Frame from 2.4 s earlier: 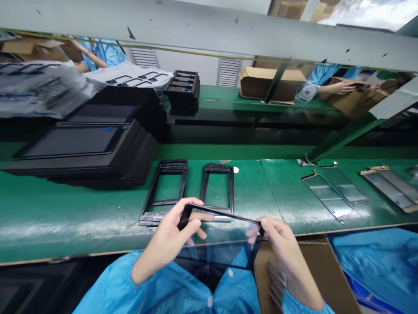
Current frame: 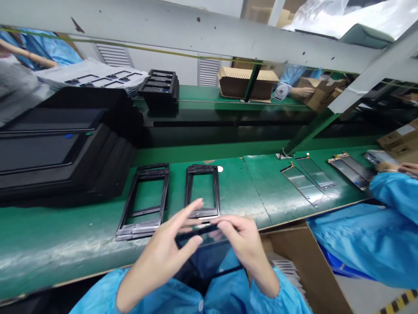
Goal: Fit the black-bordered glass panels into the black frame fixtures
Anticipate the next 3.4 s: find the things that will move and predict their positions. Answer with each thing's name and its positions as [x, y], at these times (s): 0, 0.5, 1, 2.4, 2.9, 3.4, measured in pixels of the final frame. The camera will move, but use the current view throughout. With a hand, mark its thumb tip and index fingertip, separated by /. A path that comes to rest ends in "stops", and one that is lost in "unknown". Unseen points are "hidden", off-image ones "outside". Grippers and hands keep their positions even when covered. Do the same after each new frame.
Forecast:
black-bordered glass panel fitted in frame: [206, 250] [212, 237] [210, 246] [70, 97] stops
glass panel with orange ribbon cable: [302, 185] [302, 185] [302, 185] [302, 185] [276, 203] [280, 222]
black plastic frame: [202, 191] [202, 191] [202, 191] [202, 191] [201, 195] [194, 195]
left hand: [202, 234]/[204, 204] [184, 216]/[186, 207] [206, 223]/[213, 219] [149, 123]/[147, 121] [194, 171]/[191, 167] [187, 174]/[186, 167]
right hand: [215, 219]/[208, 224] [249, 211]/[244, 203] [237, 220]/[233, 218] [272, 184]/[272, 182] [262, 222]/[265, 208] [293, 227]/[291, 221]

